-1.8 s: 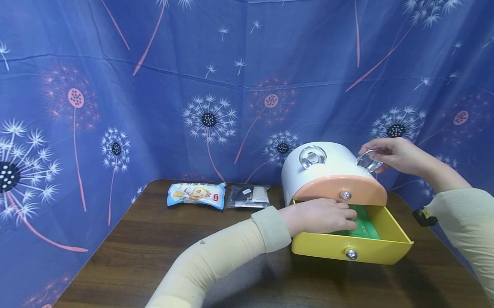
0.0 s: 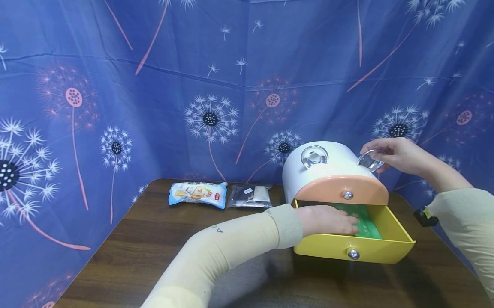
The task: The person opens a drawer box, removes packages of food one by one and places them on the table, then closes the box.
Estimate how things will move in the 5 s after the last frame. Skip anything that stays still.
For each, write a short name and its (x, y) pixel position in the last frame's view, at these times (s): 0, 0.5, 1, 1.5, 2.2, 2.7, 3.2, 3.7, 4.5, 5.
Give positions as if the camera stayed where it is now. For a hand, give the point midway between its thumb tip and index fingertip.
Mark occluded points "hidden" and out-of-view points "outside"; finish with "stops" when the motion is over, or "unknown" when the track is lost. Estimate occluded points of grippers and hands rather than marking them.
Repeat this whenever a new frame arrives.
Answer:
left hand: (360, 240) (357, 240) (357, 231) (354, 225) (355, 228) (355, 230) (348, 230) (353, 230) (359, 228) (360, 219)

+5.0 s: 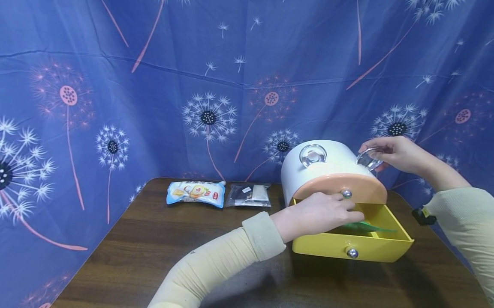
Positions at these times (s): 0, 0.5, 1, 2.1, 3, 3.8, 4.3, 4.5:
green food packet: (361, 227) (372, 215) (378, 210) (348, 202) (294, 201) (270, 208) (264, 217) (261, 218)
left hand: (359, 218) (363, 209) (364, 203) (325, 201) (278, 210) (256, 215) (251, 223) (250, 224)

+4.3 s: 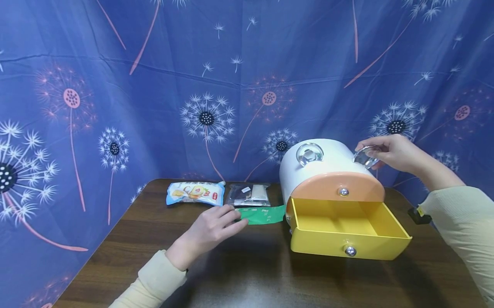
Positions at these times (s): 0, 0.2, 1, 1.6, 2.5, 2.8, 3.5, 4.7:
green food packet: (259, 216) (256, 216) (260, 217) (260, 222) (254, 227) (252, 228) (253, 229) (241, 224)
left hand: (246, 221) (246, 223) (252, 220) (255, 224) (251, 234) (250, 237) (249, 242) (270, 232)

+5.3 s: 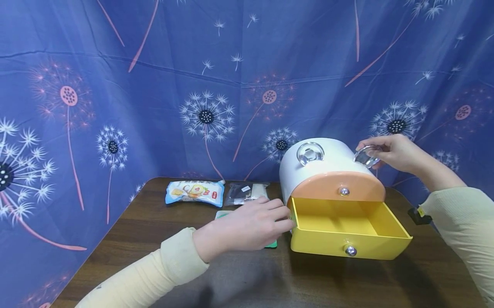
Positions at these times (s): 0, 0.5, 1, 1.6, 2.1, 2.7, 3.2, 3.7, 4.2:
left hand: (291, 231) (321, 236) (350, 246) (368, 261) (368, 261) (368, 259) (368, 259) (365, 255) (366, 251)

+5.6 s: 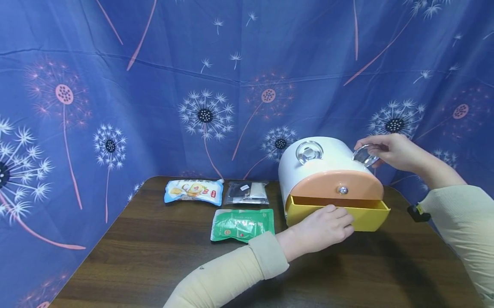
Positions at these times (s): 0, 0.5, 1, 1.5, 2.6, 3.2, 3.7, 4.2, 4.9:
left hand: (354, 229) (353, 227) (350, 222) (350, 220) (348, 233) (343, 239) stops

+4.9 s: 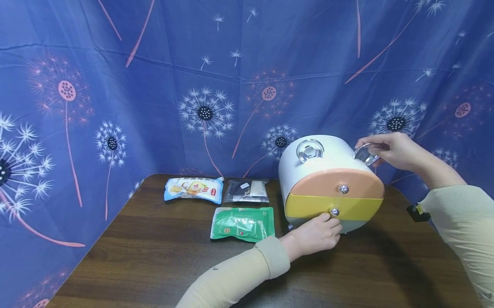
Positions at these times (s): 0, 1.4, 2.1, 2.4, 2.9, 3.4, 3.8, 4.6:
gray-green drawer: (346, 225) (347, 234) (347, 243) (347, 246) (347, 249) (352, 251) stops
left hand: (341, 234) (344, 249) (352, 268) (355, 274) (356, 279) (359, 281) (365, 264) (345, 244)

